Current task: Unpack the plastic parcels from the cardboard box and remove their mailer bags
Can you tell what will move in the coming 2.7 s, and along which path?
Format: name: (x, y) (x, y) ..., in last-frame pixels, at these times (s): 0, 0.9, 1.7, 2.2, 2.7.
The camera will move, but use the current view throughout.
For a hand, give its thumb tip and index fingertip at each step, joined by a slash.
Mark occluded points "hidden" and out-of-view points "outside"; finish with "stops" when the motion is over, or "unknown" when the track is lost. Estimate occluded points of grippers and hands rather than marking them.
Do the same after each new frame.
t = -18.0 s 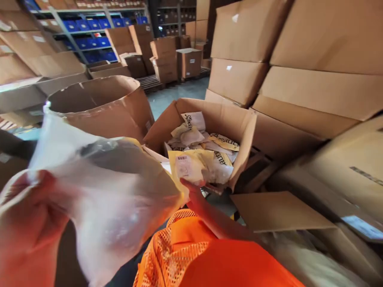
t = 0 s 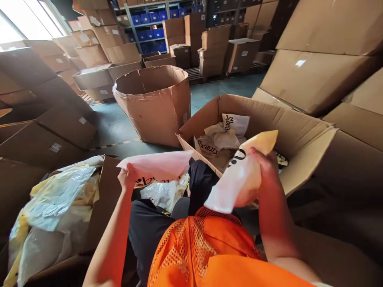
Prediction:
white and yellow plastic parcel: (241, 174) (190, 163) (186, 181) (175, 172) (134, 62)
left hand: (133, 162)/(135, 168) (163, 165)/(156, 161) (150, 172)/(140, 163) (145, 170)/(136, 165) (110, 64)/(133, 69)
right hand: (249, 148)/(250, 146) (229, 158)/(248, 133) (239, 161)/(243, 167) (234, 157)/(234, 158) (216, 161)/(217, 162)

